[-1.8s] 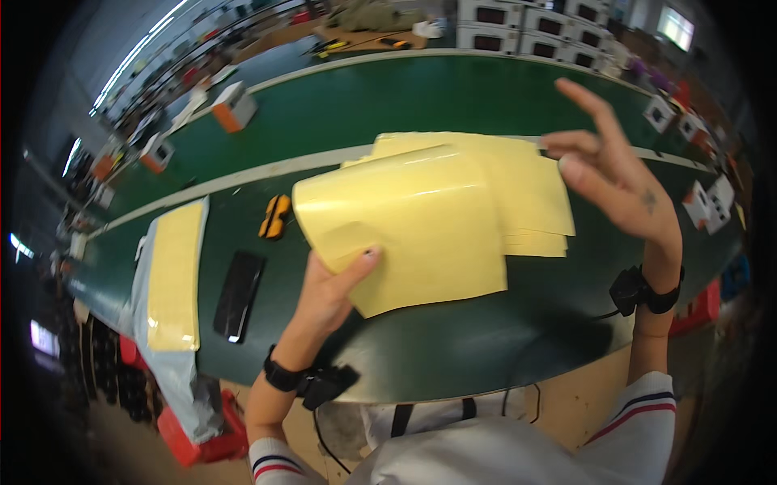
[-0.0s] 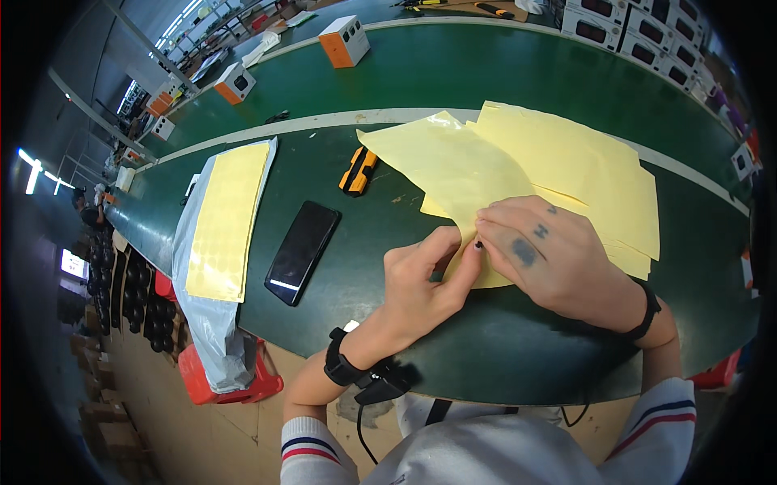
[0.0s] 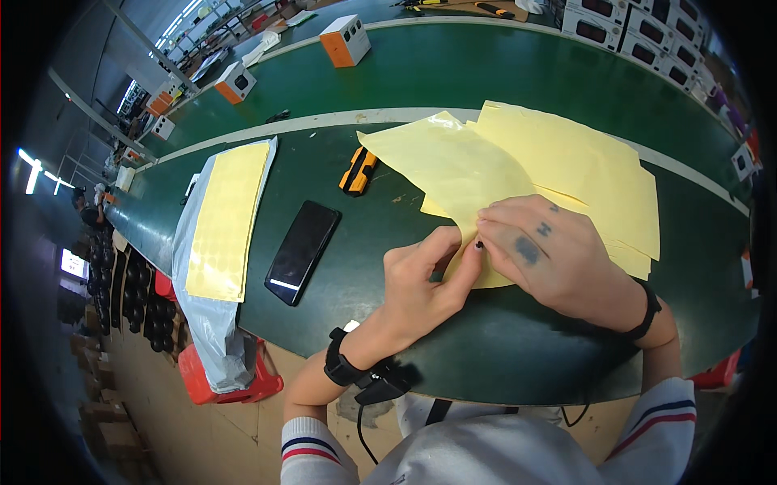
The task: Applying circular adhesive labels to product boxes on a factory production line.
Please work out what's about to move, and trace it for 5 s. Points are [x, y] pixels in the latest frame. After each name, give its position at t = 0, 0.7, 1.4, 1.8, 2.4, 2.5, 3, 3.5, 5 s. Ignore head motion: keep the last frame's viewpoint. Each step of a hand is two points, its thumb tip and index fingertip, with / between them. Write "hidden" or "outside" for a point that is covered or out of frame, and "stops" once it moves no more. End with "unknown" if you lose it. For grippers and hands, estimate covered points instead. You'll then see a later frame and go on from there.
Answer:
yellow sheet of round labels: [455, 182] [457, 183] [460, 185] [460, 184] [478, 190] [481, 179] [455, 169] [450, 170] [455, 150]
clear round sticker: hidden hidden hidden hidden [491, 187] [479, 134] hidden hidden hidden
left hand: [468, 248]/[466, 234] [470, 246]/[472, 233] [477, 248]/[470, 243] [476, 250]/[469, 244] [476, 241]/[471, 237] [470, 241]/[466, 238] [492, 258]/[468, 258] [492, 257]/[467, 257] [453, 204]/[478, 192]
right hand: [504, 252]/[497, 224] [499, 246]/[502, 227] [506, 227]/[501, 218] [498, 230]/[497, 217] [499, 169]/[493, 173] [490, 108]/[485, 121] [434, 3]/[438, 1] [433, 22]/[431, 17] [198, 218]/[171, 184]

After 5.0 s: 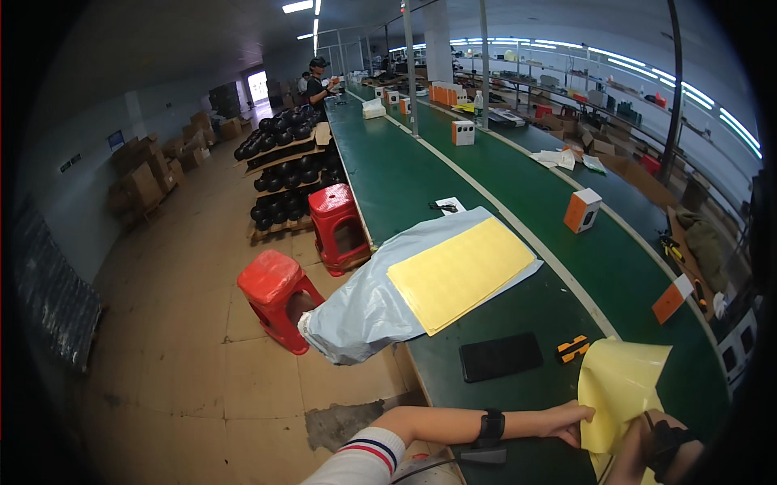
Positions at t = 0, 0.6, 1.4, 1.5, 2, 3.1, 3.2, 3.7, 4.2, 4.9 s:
yellow sheet of round labels: [619, 388] [650, 427] [612, 373] [621, 376] [637, 362] [611, 374] [611, 375] [611, 362] [616, 370] [606, 376]
clear round sticker: hidden hidden hidden hidden hidden hidden hidden hidden [629, 380] [674, 263]
left hand: [591, 415]/[601, 418] [597, 401]/[604, 406] [597, 410]/[603, 394] [594, 403]/[603, 384] [591, 366]/[597, 358] [606, 391]/[610, 382] [604, 394]/[609, 382] [599, 395]/[606, 381] [601, 393]/[610, 376] [587, 417]/[590, 418]
right hand: [558, 325]/[562, 284] [477, 170]/[466, 149] [684, 225]/[693, 179] [704, 263]/[713, 225] [676, 404]/[704, 342] [620, 397]/[626, 389] [622, 395]/[627, 386] [617, 393]/[623, 388] [637, 382]/[636, 377] [676, 264]/[681, 265]

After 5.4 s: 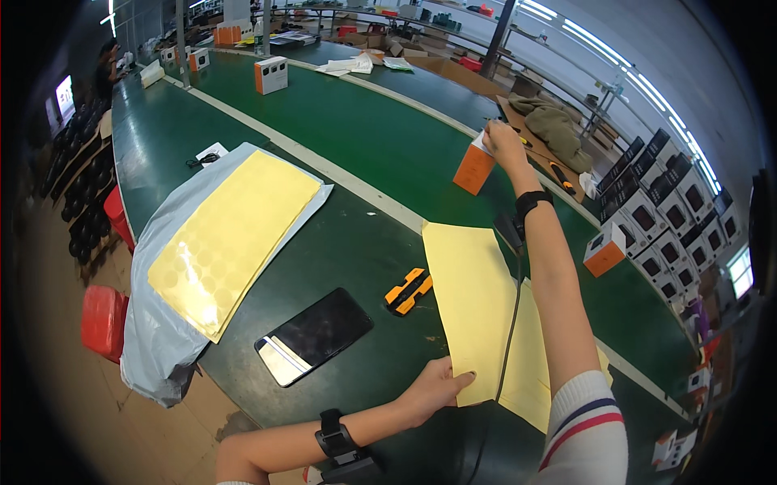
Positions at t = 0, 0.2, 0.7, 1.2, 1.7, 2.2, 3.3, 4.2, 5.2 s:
yellow sheet of round labels: [474, 309] [475, 310] [477, 311] [472, 309] [474, 311] [492, 330] [494, 327] [499, 330] [527, 352]
white and orange product box: [605, 250] [605, 250] [605, 250] [605, 250] [605, 250] [605, 250] [605, 250] [663, 409] [659, 442]
white and orange product box: [476, 165] [476, 165] [476, 165] [476, 165] [531, 197] [652, 374] [660, 455] stops
left hand: [475, 373]/[481, 368] [477, 373]/[483, 367] [478, 375]/[481, 369] [478, 372]/[484, 364] [473, 371]/[477, 364] [467, 378]/[474, 356] [448, 370]/[457, 350] [459, 362]/[462, 353] [489, 394]/[492, 380]
right hand: [486, 133]/[490, 132] [484, 138]/[487, 135] [480, 171]/[490, 148] [526, 127]/[519, 129] [509, 179]/[520, 159] [640, 371]/[661, 356] [651, 317]/[678, 294] [640, 420]/[659, 404] [525, 404]/[529, 393]

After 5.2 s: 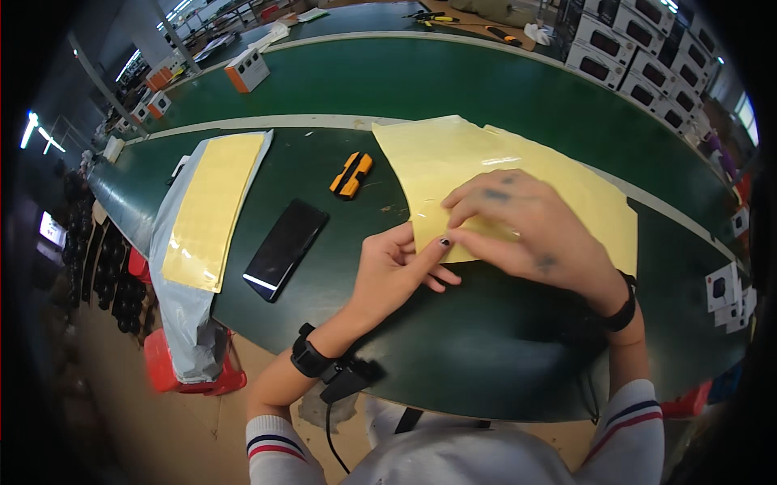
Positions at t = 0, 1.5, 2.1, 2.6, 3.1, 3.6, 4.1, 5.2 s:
yellow sheet of round labels: [455, 176] [417, 180] [420, 178] [419, 176] [417, 175] [435, 183] [431, 191] [431, 191]
white and orange product box: [246, 70] [246, 70] [246, 70] [246, 70] [246, 70] [246, 70] [246, 70] [337, 59]
left hand: [443, 241]/[450, 228] [443, 259]/[426, 268] [441, 257]/[431, 263] [437, 253]/[447, 247] [439, 248]/[430, 259] [443, 249]/[452, 241] [364, 202]/[346, 219] [325, 67]/[325, 49]
right hand: [471, 233]/[470, 219] [465, 255]/[469, 238] [460, 254]/[465, 240] [460, 248]/[465, 238] [461, 250]/[460, 233] [468, 209]/[462, 207] [472, 196]/[467, 201] [492, 205]/[490, 203]

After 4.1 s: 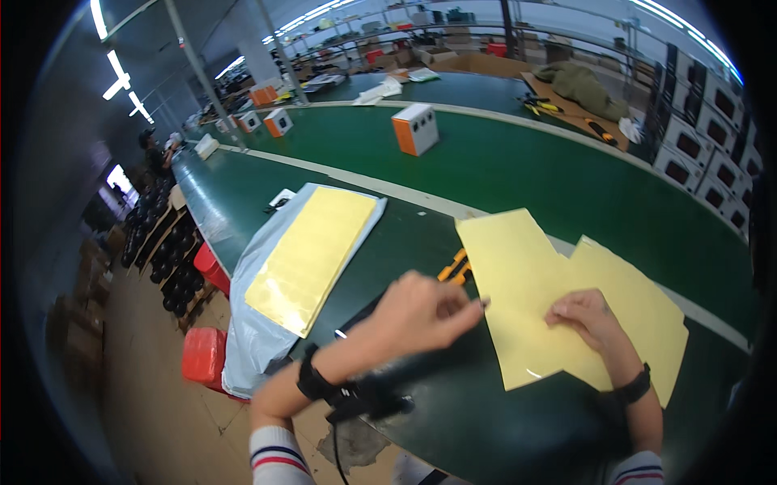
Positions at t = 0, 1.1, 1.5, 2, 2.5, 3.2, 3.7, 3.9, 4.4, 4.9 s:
white and orange product box: [415, 129] [438, 129] [454, 179] [531, 412] [526, 410] [528, 412] [526, 414] [528, 411] [570, 419] hidden
clear round sticker: [548, 321] hidden hidden [625, 347] [561, 416] [540, 433] hidden hidden hidden hidden
left hand: [478, 309]/[455, 316] [442, 144]/[444, 126] [451, 202]/[459, 176] [505, 441]/[530, 430] [516, 434]/[530, 423] [519, 433]/[518, 422] [517, 432]/[521, 421] [518, 435]/[522, 420] [499, 432]/[508, 373] [502, 374]/[520, 341]
right hand: [558, 309]/[552, 311] [572, 318]/[571, 315] [617, 270]/[607, 263] [648, 360]/[649, 355] [574, 431]/[568, 435] [558, 461]/[557, 458] [537, 433]/[538, 426] [555, 428]/[551, 418] [562, 446]/[585, 400] unknown

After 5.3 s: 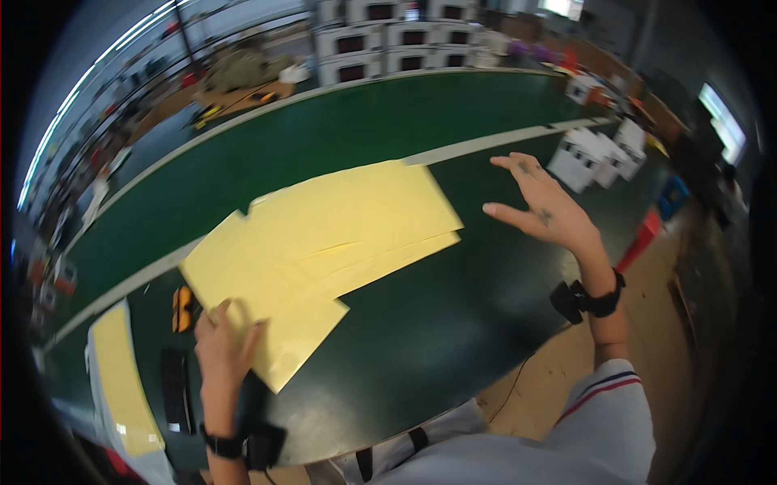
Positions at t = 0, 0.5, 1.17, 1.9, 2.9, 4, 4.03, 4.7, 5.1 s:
yellow sheet of round labels: [265, 297] [282, 288] [258, 277] [273, 274] [261, 229] [232, 224] [231, 225] [299, 309] [295, 324]
left hand: [258, 327]/[230, 303] [267, 326]/[236, 293] [192, 301]/[184, 280] [243, 326]/[249, 305] [200, 308]/[201, 294] [184, 307]/[184, 293] [184, 307]/[184, 293] [147, 320]/[225, 285] [248, 333]/[255, 302]
right hand: [498, 212]/[506, 162] [272, 270]/[277, 227] [256, 249]/[242, 221] [288, 197]/[267, 185] [354, 131]/[354, 113] [311, 148]/[305, 139] [311, 149]/[304, 139] [276, 187]/[256, 178] [247, 229]/[229, 215]

